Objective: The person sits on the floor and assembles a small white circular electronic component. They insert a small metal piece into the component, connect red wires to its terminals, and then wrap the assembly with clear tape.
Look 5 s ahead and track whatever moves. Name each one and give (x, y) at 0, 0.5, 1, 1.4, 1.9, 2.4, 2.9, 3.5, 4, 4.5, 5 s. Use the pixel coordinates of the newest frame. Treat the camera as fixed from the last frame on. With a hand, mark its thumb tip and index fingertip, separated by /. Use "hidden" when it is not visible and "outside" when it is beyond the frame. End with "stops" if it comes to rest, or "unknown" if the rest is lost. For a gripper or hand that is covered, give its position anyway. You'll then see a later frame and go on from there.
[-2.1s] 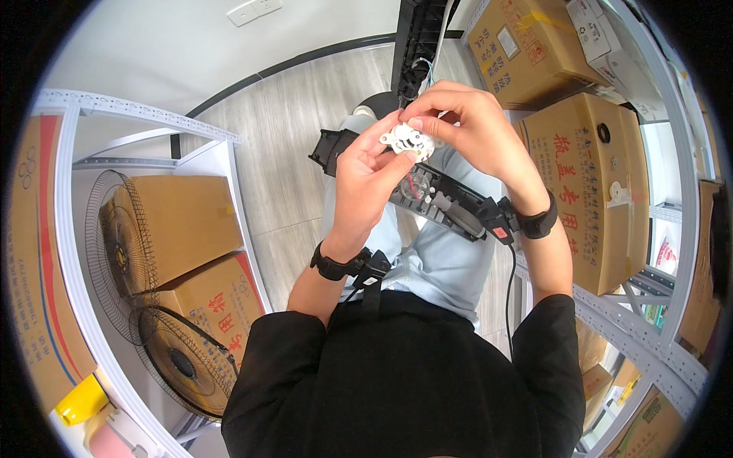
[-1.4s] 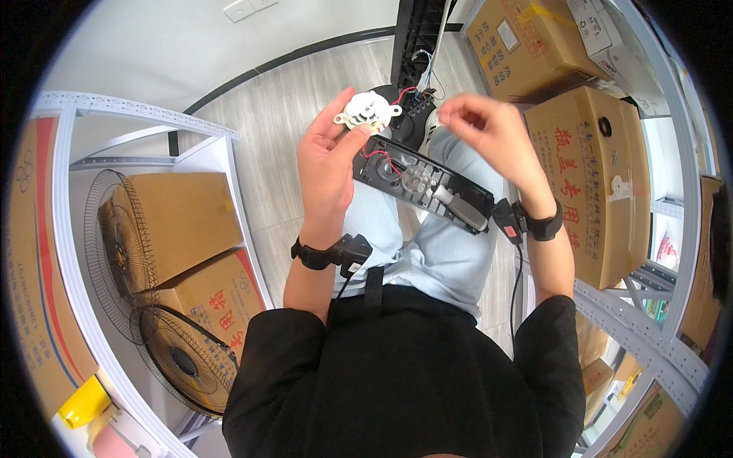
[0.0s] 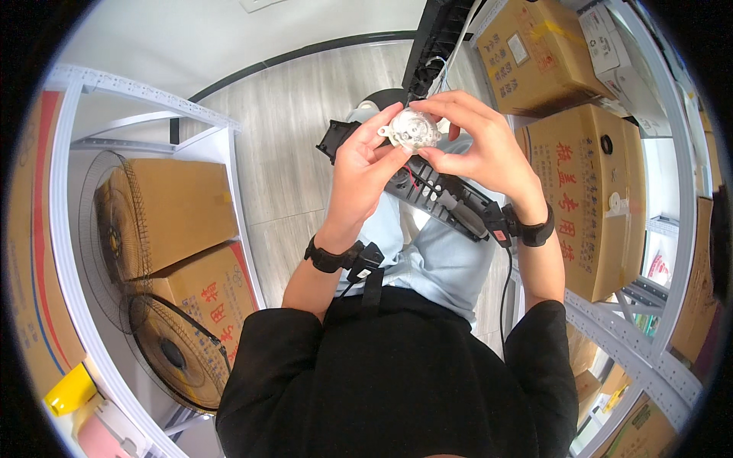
left hand: (408, 145)/(397, 104) (406, 146)/(400, 106) (404, 145)/(401, 108) (404, 148)/(402, 107) (407, 155)/(402, 109) (411, 155)/(404, 107) (409, 155)/(403, 108) (410, 156)/(404, 108) (402, 144)/(400, 109) (404, 145)/(401, 109) (383, 128)/(403, 109)

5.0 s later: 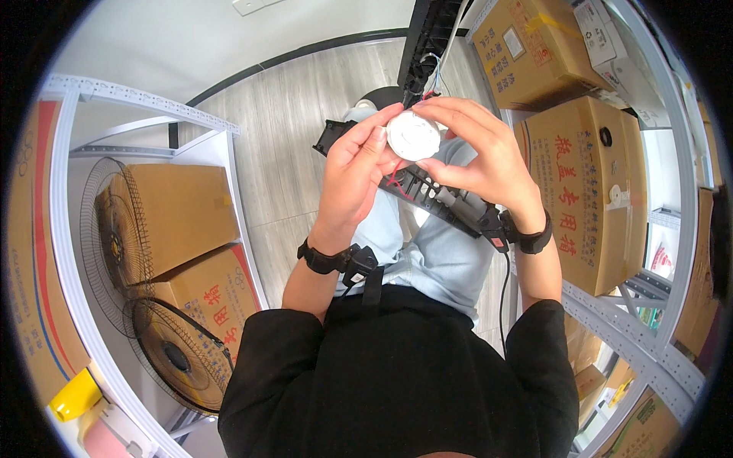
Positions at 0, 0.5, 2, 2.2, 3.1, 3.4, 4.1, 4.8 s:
white round timer mechanism with red wires: (411, 135) (408, 131) (400, 129) (406, 127) (406, 127) (403, 127) (405, 130) (396, 134)
clear round plastic cover: (415, 135) (456, 104) (435, 114) (417, 125) (408, 127) (406, 127) (407, 130) (396, 134)
left hand: (377, 126)/(397, 107) (375, 126)/(394, 105) (369, 127)/(384, 101) (373, 129)/(388, 101) (375, 130)/(387, 99) (377, 132)/(384, 101) (374, 133)/(385, 104) (377, 126)/(381, 107)
right hand: (428, 160)/(424, 110) (452, 130)/(468, 85) (430, 143)/(448, 93) (414, 156)/(439, 105) (405, 156)/(426, 107) (405, 157)/(424, 108) (410, 156)/(423, 110) (393, 164)/(411, 108)

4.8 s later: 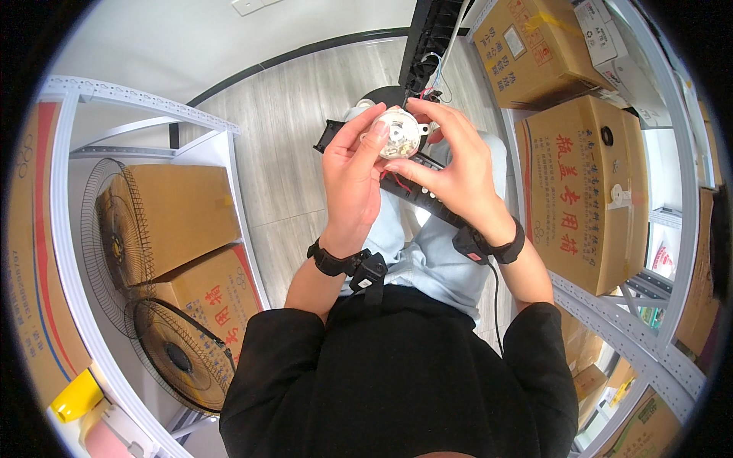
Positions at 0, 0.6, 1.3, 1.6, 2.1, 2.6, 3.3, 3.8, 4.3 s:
white round timer mechanism with red wires: (397, 134) (399, 133) (398, 134) (400, 130) (407, 128) (404, 130) (413, 128) stops
clear round plastic cover: (397, 134) (396, 132) (398, 133) (401, 129) (414, 126) (405, 130) (416, 127) (427, 123) (412, 126)
left hand: (378, 126)/(383, 107) (369, 116)/(390, 110) (375, 119)/(390, 112) (356, 117)/(385, 111) (380, 127)/(388, 107) (396, 135)/(390, 108) (374, 124)/(393, 105) (366, 123)/(393, 104) (368, 126)/(391, 105)
right hand: (395, 164)/(412, 107) (396, 164)/(412, 109) (398, 160)/(413, 110) (403, 156)/(418, 108) (401, 155)/(438, 109) (403, 168)/(428, 105) (406, 157)/(422, 103) (407, 155)/(435, 99) (391, 155)/(424, 102)

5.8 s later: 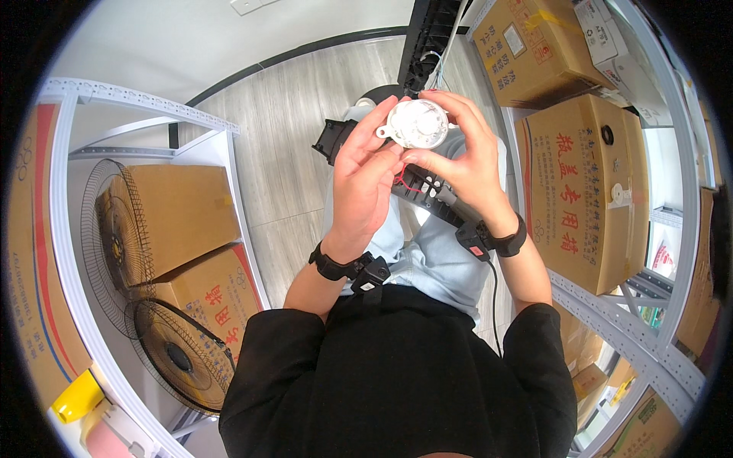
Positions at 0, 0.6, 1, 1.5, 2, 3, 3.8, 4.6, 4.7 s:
white round timer mechanism with red wires: (413, 125) (411, 126) (410, 126) (402, 132) (400, 127) (401, 120) stops
clear round plastic cover: (421, 124) (416, 125) (413, 126) (403, 130) (414, 127) (407, 124) (401, 125) stops
left hand: (396, 145)/(391, 99) (375, 131)/(393, 100) (380, 131)/(391, 102) (393, 139)/(378, 107) (380, 136)/(376, 107) (371, 127)/(380, 103) (380, 131)/(377, 107) (375, 120)/(381, 99) (375, 120)/(383, 99)
right hand: (406, 155)/(427, 96) (395, 155)/(426, 99) (393, 153)/(428, 103) (391, 149)/(420, 107) (398, 148)/(429, 99) (398, 149)/(417, 100) (396, 149)/(418, 105) (405, 152)/(415, 104) (406, 150)/(415, 103)

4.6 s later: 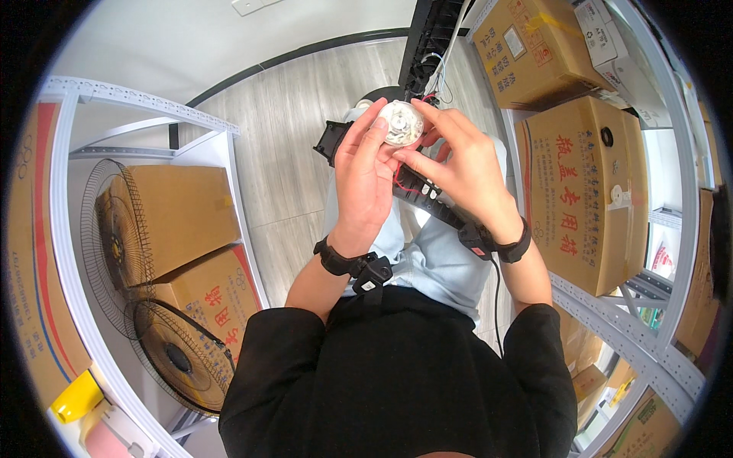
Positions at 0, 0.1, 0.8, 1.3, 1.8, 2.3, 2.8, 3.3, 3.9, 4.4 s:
right hand: (407, 154)/(416, 106) (408, 152)/(417, 106) (408, 153)/(414, 105) (406, 156)/(411, 108) (407, 156)/(413, 112) (408, 137)/(410, 107) (403, 131)/(402, 107) (408, 119)/(399, 113) (415, 110)/(403, 108) (421, 106)/(404, 107)

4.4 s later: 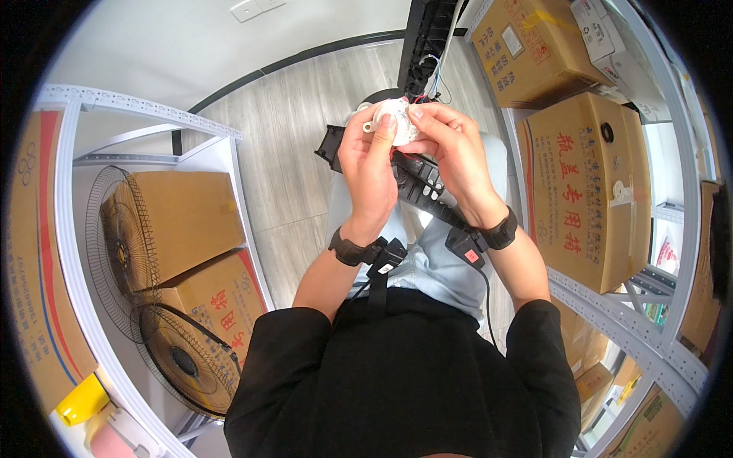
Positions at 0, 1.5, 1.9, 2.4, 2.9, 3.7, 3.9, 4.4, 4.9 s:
white round timer mechanism with red wires: (395, 121) (398, 121) (403, 123) (405, 122) (416, 130) (430, 138) (433, 139) (442, 137) (452, 139)
clear round plastic cover: (395, 121) (415, 117) (402, 136) (400, 138) (407, 145) (413, 151) (416, 151) (421, 153) (435, 150)
tiny white timer part: hidden hidden hidden hidden hidden hidden hidden (519, 109) (597, 165)
left hand: (382, 118)/(387, 103) (360, 113)/(381, 95) (380, 120)/(381, 113) (378, 121)/(387, 119) (390, 124)/(399, 121) (400, 124)/(417, 125) (401, 127)/(419, 128) (410, 127)/(420, 127) (420, 125)/(429, 127)
right hand: (418, 109)/(402, 110) (406, 146)/(422, 97) (398, 156)/(412, 113) (409, 141)/(418, 98) (422, 120)/(418, 107) (434, 130)/(434, 118) (438, 129)/(437, 117) (522, 113)/(519, 108) (600, 162)/(599, 160)

